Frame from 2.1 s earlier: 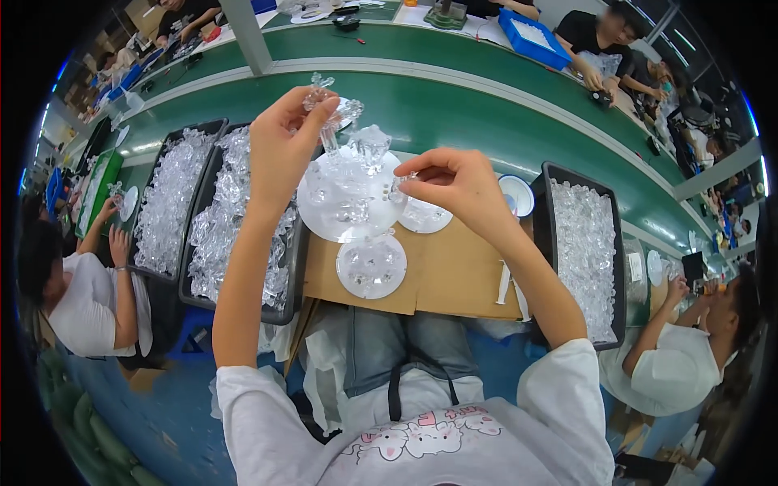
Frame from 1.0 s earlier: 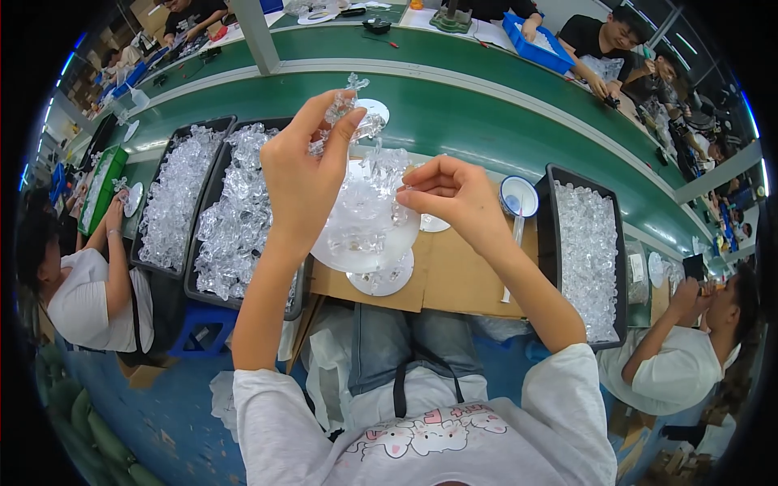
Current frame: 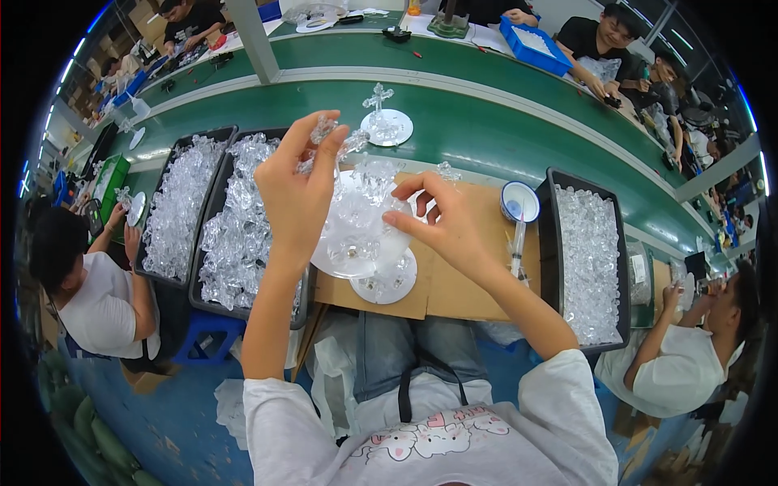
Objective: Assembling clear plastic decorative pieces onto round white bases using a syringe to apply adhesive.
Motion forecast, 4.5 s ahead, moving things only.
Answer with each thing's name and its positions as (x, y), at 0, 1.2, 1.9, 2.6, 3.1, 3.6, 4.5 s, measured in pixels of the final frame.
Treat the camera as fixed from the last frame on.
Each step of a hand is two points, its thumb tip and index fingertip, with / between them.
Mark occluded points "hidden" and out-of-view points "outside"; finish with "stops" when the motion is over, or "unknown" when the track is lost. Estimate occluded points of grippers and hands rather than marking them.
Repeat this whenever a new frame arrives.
clear cross ornament on round white base: (357, 216) (267, 228) (385, 203) (416, 211) (412, 217) (407, 224) (389, 239)
clear cross ornament on round white base: (385, 124) (359, 185) hidden hidden hidden hidden (396, 182)
large syringe with pink needle hub: (518, 252) (518, 252) (520, 257) (531, 314) (537, 311) (544, 317) (543, 317)
left hand: (340, 130)/(333, 118) (226, 176)/(223, 163) (357, 112)/(354, 98) (402, 107)/(395, 94) (393, 113)/(388, 99) (387, 112)/(382, 100) (360, 132)/(360, 115)
right hand: (392, 220)/(401, 199) (359, 156)/(353, 147) (505, 283)/(519, 262) (566, 338)/(560, 320) (580, 330)/(570, 316) (601, 365)/(587, 330) (628, 359)/(591, 327)

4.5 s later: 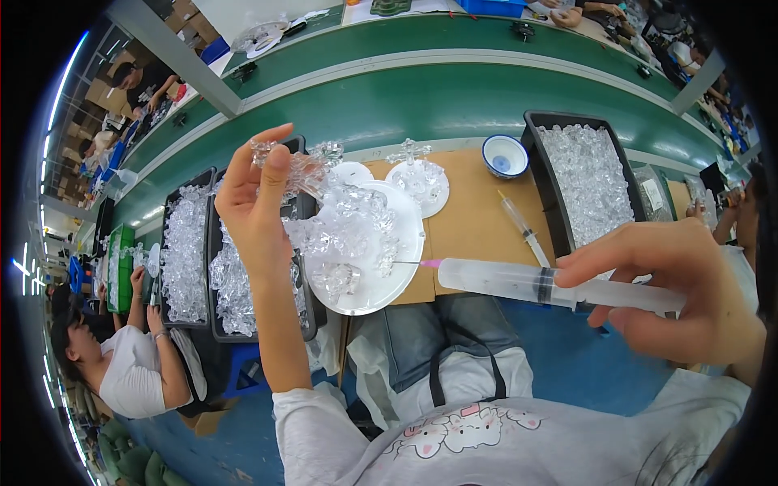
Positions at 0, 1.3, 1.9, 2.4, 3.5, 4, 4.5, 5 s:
clear cross ornament on round white base: (350, 234) (363, 236) (357, 236) (348, 235) (350, 246) (358, 252) (360, 260) (366, 267)
large syringe with pink needle hub: (535, 282) (544, 280) (536, 270) (548, 249) (545, 258) (548, 262) (552, 267) (556, 275)
left hand: (285, 144)/(287, 126) (295, 140)/(293, 123) (281, 143)/(283, 125) (268, 146)/(269, 128) (259, 164)/(261, 144) (274, 169)/(274, 148) (287, 186)/(286, 161) (288, 193)/(284, 164)
right hand: (644, 321)/(587, 289) (647, 305)/(600, 281) (632, 294)/(593, 264) (615, 278)/(595, 245) (625, 279)/(594, 259) (632, 285)/(601, 266) (630, 285)/(603, 270) (639, 292)/(611, 278)

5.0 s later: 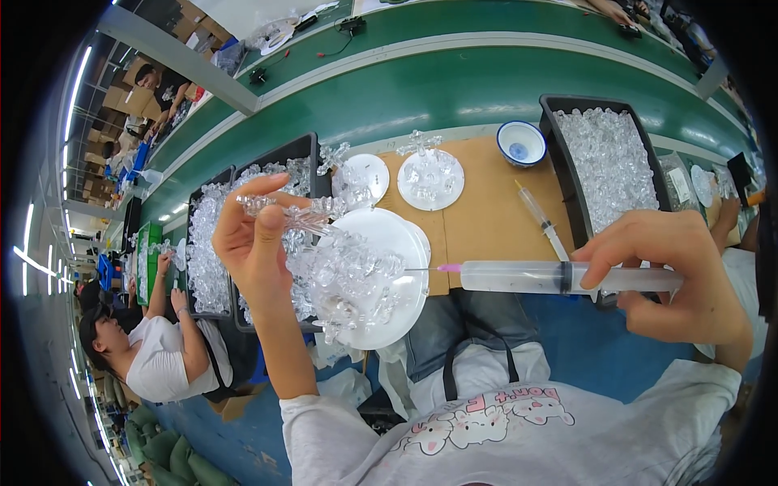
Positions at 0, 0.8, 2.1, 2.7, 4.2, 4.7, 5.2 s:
clear cross ornament on round white base: (353, 270) (351, 289) (335, 258) (347, 265) (388, 63) (439, 86) (439, 86)
large syringe with pink needle hub: (550, 277) (550, 297) (584, 160) (457, 111) (568, 229) (559, 221) (562, 234)
left hand: (272, 206)/(272, 176) (272, 266)/(285, 217) (312, 165)/(308, 150) (375, 138)/(372, 131) (391, 52)/(385, 55) (397, 66)/(388, 62) (420, 147)/(418, 141)
right hand: (640, 301)/(607, 284) (639, 319)/(606, 307) (606, 232)/(622, 188) (449, 185)/(472, 114) (563, 257)/(570, 231) (569, 260)/(574, 233) (584, 271)/(584, 240)

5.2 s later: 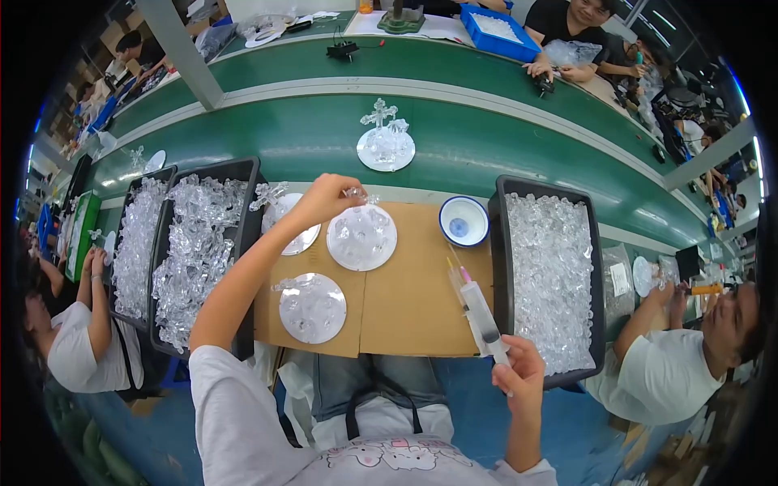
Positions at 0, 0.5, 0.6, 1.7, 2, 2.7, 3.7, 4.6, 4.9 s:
clear cross ornament on round white base: (361, 232) (340, 264) (324, 284) (269, 343) (259, 353) (260, 349) (265, 358) stops
large syringe with pink needle hub: (485, 326) (504, 357) (503, 366) (491, 403) (485, 410) (488, 411) (483, 398) stops
left hand: (363, 203)/(363, 195) (331, 161)/(333, 155) (316, 169)/(320, 160) (251, 218)/(266, 203) (239, 232)/(255, 212) (231, 237)/(249, 214) (227, 264)/(239, 242) (229, 274)/(241, 249) (233, 277)/(243, 253)
right hand: (499, 364)/(506, 335) (532, 398)/(537, 368) (532, 410)/(538, 379) (538, 433)/(526, 427) (534, 440)/(521, 437) (537, 441)/(524, 439) (536, 429)/(522, 425) (534, 423)/(521, 422) (530, 424)/(516, 421)

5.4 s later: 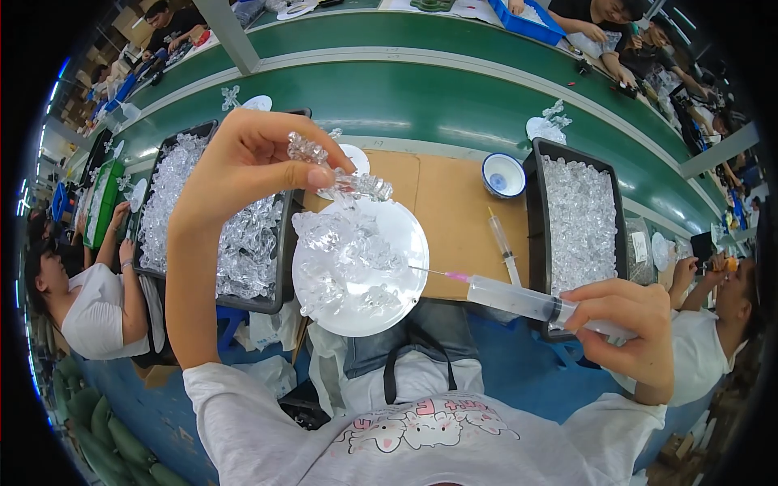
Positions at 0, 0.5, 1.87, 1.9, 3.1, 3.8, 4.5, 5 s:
clear cross ornament on round white base: (356, 253) (360, 256) (401, 91) (406, 92) (448, 101) stops
clear cross ornament on round white base: hidden hidden (361, 240) (361, 240) (361, 240) (357, 248) (345, 236) (340, 249)
clear cross ornament on round white base: (250, 104) (250, 104) (250, 104) (250, 104) (391, 99) (407, 190) stops
large syringe with pink needle hub: (539, 306) (535, 312) (500, 299) (502, 296) (519, 300) (501, 303) (511, 310) (513, 315)
left hand: (327, 184)/(334, 167) (330, 206)/(344, 182) (416, 79)/(412, 76) (417, 79)/(413, 75) (380, 79)/(380, 75) (351, 230)/(349, 215) (326, 163)/(331, 152) (327, 169)/(333, 155)
right hand: (587, 328)/(578, 322) (582, 331)/(574, 326) (523, 330)/(522, 316) (522, 326)/(521, 312) (533, 330)/(535, 318) (523, 336)/(524, 321) (552, 334)/(543, 324) (559, 343)/(548, 331)

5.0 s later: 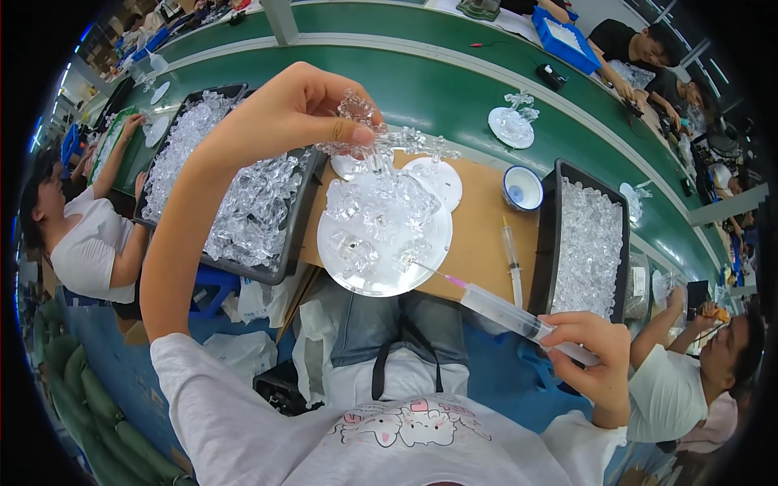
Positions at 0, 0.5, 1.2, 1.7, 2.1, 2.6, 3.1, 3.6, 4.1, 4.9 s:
clear cross ornament on round white base: (383, 219) (380, 221) (376, 227) (370, 243) (371, 244) (373, 247) (382, 188) (390, 143) (434, 90) (447, 98)
large syringe with pink needle hub: (520, 321) (519, 323) (521, 325) (529, 317) (524, 315) (524, 317) (525, 319) (502, 281) (475, 251) (478, 234)
left hand: (371, 142)/(376, 131) (369, 146)/(374, 135) (367, 159)/(372, 144) (342, 175)/(348, 160) stops
right hand: (559, 355)/(552, 341) (563, 360)/(554, 346) (565, 359)/(556, 346) (572, 355)/(566, 342) (565, 352)/(557, 339) (568, 353)/(560, 343) (568, 354)/(560, 343) (512, 321)/(521, 302) (469, 283)/(477, 273) (490, 289)/(516, 267)

